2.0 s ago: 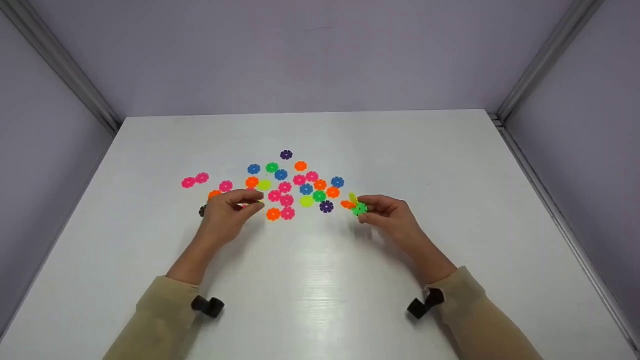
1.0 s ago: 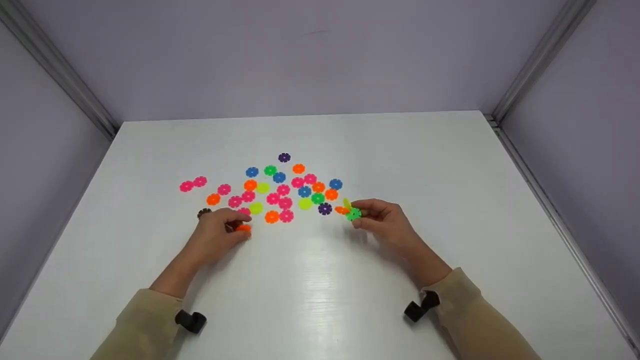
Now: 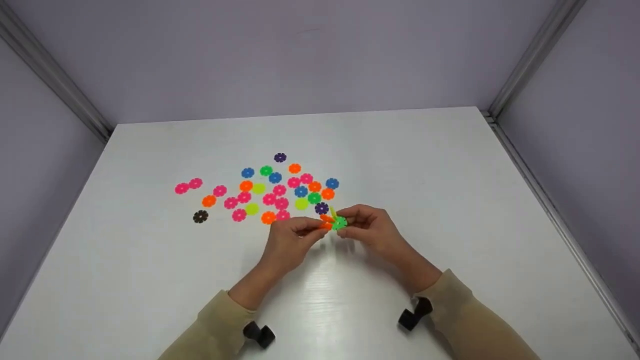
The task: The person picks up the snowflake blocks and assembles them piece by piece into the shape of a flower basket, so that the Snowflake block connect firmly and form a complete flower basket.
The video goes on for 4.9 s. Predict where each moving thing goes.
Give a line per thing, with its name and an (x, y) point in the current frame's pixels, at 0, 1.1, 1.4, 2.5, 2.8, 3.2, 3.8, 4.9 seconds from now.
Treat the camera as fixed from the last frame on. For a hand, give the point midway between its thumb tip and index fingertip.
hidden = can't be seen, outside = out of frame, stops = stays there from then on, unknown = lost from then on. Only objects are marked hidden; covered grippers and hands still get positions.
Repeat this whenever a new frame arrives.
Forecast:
green snowflake block: (339, 223) (337, 228) (345, 216) (348, 213) (348, 214) (343, 216) (340, 215) (337, 217)
yellow snowflake block: (333, 213) (336, 219) (346, 204) (348, 202) (348, 202) (342, 204) stops
orange snowflake block: (327, 218) (328, 220) (338, 207) (340, 204) (340, 205) (334, 206) stops
orange snowflake block: (326, 226) (326, 228) (333, 215) (336, 212) (336, 212) (330, 213) stops
dark brown snowflake block: (200, 216) (200, 216) (200, 216) (201, 216) (208, 219) (285, 217) (326, 218) (325, 219)
left hand: (329, 225) (328, 225) (305, 215) (204, 216) (217, 215) (288, 218) (328, 217) (329, 221)
right hand: (337, 221) (341, 224) (349, 212) (351, 207) (350, 208) (346, 211) stops

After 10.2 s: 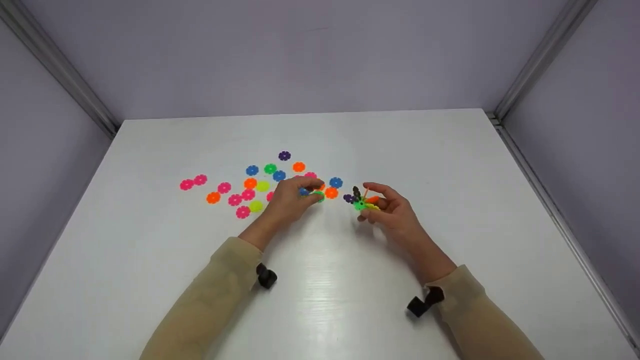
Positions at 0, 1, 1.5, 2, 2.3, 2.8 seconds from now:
green snowflake block: (361, 205) (359, 206) (346, 214) (342, 218) stops
yellow snowflake block: (372, 207) (370, 208) (358, 217) (354, 220) (354, 219) (350, 223)
orange snowflake block: (372, 200) (371, 202) (358, 209) (355, 213) stops
orange snowflake block: (366, 194) (364, 195) (351, 204) stops
dark brown snowflake block: (356, 192) (355, 194) (342, 202) stops
purple snowflake block: (349, 198) (348, 200) (335, 208) stops
orange snowflake block: (331, 193) (333, 202) (333, 216) stops
left hand: (324, 189) (335, 202) (336, 216) (335, 219) (336, 219) (334, 213)
right hand: (363, 196) (362, 197) (348, 206) stops

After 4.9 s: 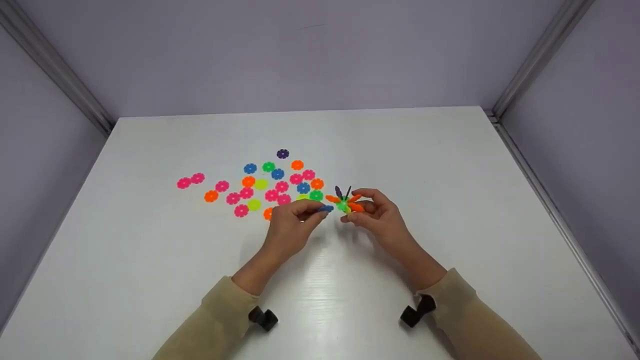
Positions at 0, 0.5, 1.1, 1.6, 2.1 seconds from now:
yellow snowflake block: (349, 213) (342, 223) stops
orange snowflake block: (357, 208) (348, 215) (350, 218) stops
orange snowflake block: (355, 199) (349, 206) (351, 210) (350, 209) (354, 215)
dark brown snowflake block: (348, 192) (342, 199) (344, 201) (344, 201) (351, 206)
right hand: (352, 202) (345, 210) (346, 215) (346, 213) (348, 209)

